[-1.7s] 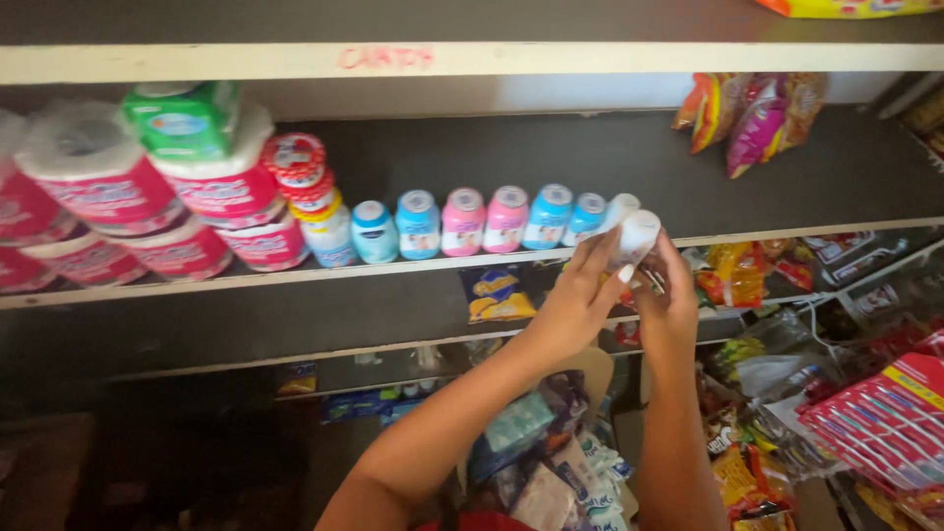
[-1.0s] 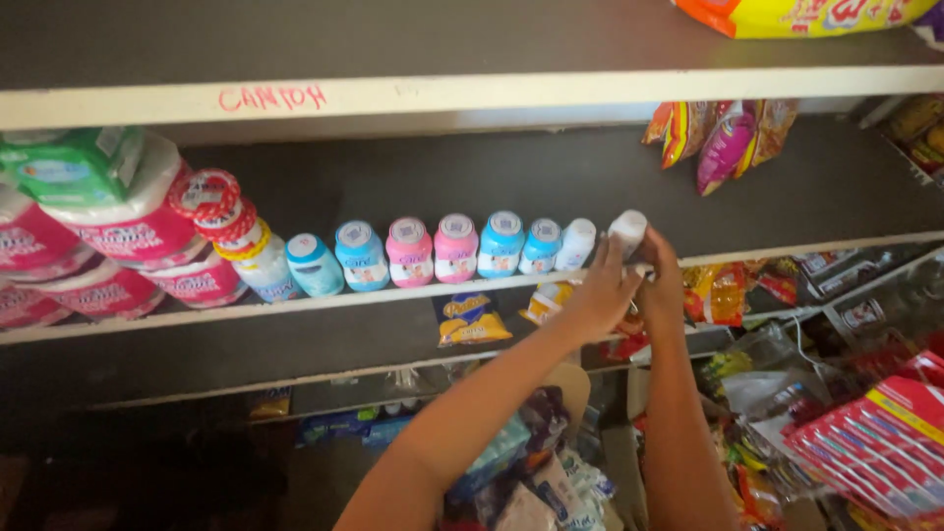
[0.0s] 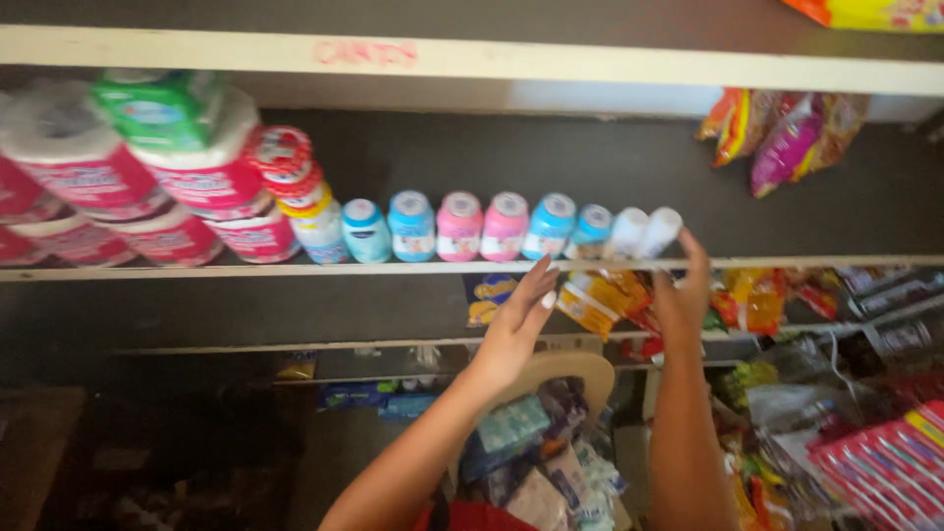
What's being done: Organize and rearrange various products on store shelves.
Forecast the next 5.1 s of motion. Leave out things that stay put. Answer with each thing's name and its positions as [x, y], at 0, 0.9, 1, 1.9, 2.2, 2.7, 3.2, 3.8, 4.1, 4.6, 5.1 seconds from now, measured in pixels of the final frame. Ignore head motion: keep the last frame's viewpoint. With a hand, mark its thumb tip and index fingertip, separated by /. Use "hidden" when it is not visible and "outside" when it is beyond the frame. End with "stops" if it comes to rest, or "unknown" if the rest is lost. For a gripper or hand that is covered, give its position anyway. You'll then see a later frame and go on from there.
blue Care baby powder bottle: hidden outside outside outside outside outside outside [202, 318] [355, 278] [600, 234] [655, 201]
left hand: [550, 301]/[547, 259] [285, 351]/[249, 312] [239, 369]/[196, 332] outside outside outside outside [234, 380]/[167, 320] [356, 344]/[324, 271] [561, 304]/[573, 225] [614, 254]/[628, 186]
right hand: [648, 268]/[673, 236] [424, 303]/[417, 265] [376, 307]/[367, 271] outside outside outside outside [273, 349]/[253, 282] [400, 320]/[404, 258] [615, 291]/[635, 226] [667, 256]/[684, 192]

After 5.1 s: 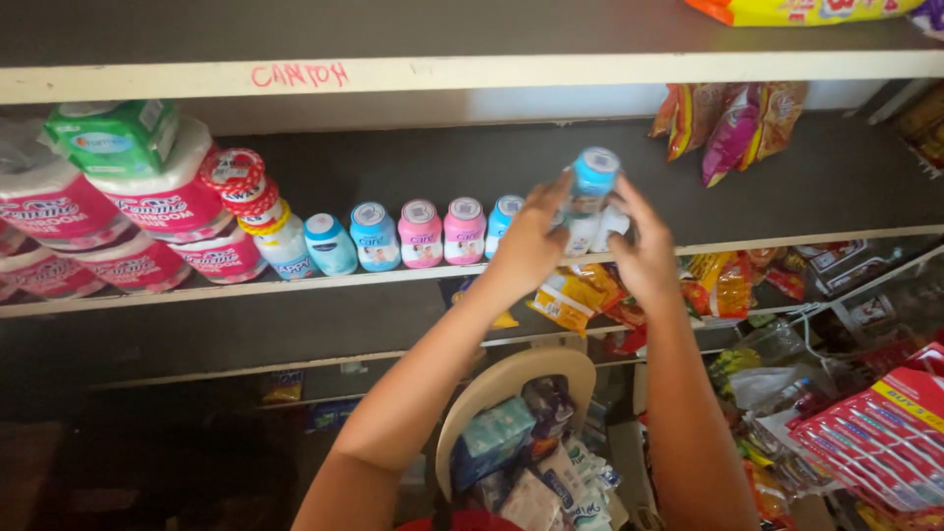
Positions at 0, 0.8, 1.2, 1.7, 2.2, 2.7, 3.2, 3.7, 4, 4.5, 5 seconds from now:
blue Care baby powder bottle: [592, 181] [564, 189] stops
left hand: [559, 236]/[567, 170] [544, 233]/[540, 175] [544, 234]/[540, 177] [543, 234]/[538, 180] [518, 247]/[514, 183] [361, 324]/[331, 268] [102, 450]/[19, 421] outside outside outside outside
right hand: [613, 236]/[623, 173] [585, 231]/[592, 177] [586, 233]/[594, 179] [583, 231]/[590, 177] [607, 236]/[626, 179] [476, 262]/[476, 224] [186, 340]/[152, 305] outside outside outside outside

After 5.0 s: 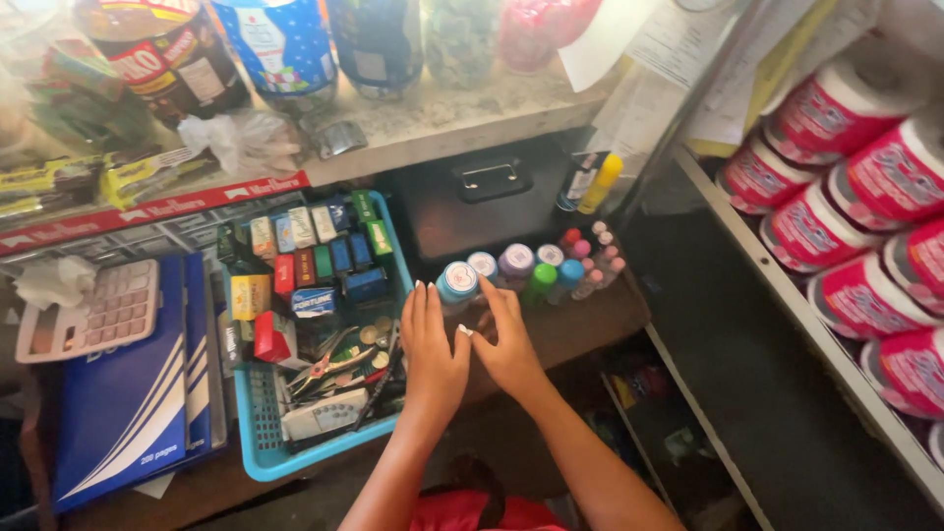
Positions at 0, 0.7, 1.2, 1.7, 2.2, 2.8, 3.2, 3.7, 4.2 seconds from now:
small blue powder bottle: [457, 288] [695, 330] outside outside outside outside outside outside outside
left hand: [460, 330]/[430, 287] [671, 372]/[673, 303] [879, 530]/[927, 457] outside outside outside outside outside outside
right hand: [470, 336]/[480, 278] [675, 379]/[722, 324] outside outside outside outside outside outside outside

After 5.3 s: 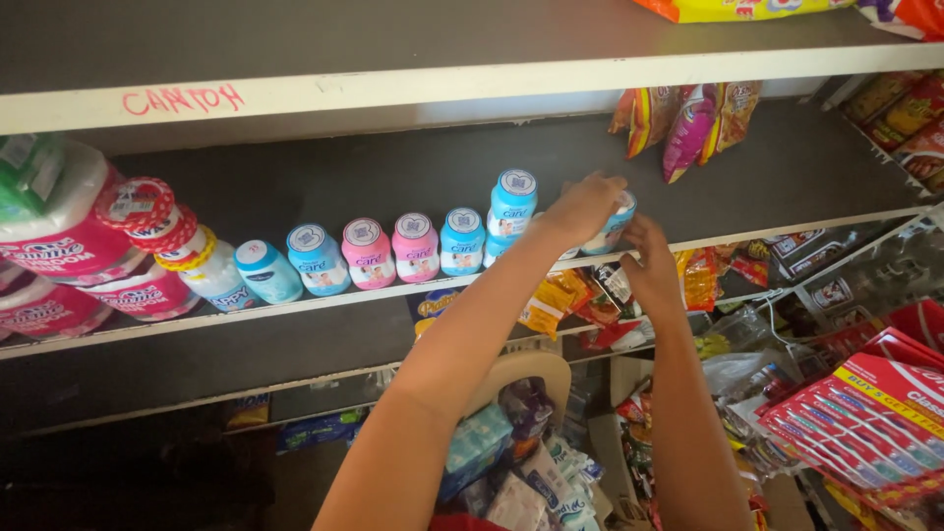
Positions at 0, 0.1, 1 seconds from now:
left hand: [616, 203]/[623, 186] [615, 203]/[623, 185] [592, 301]/[605, 243]
right hand: [623, 259]/[629, 212] [624, 261]/[630, 213] [641, 278]/[654, 233]

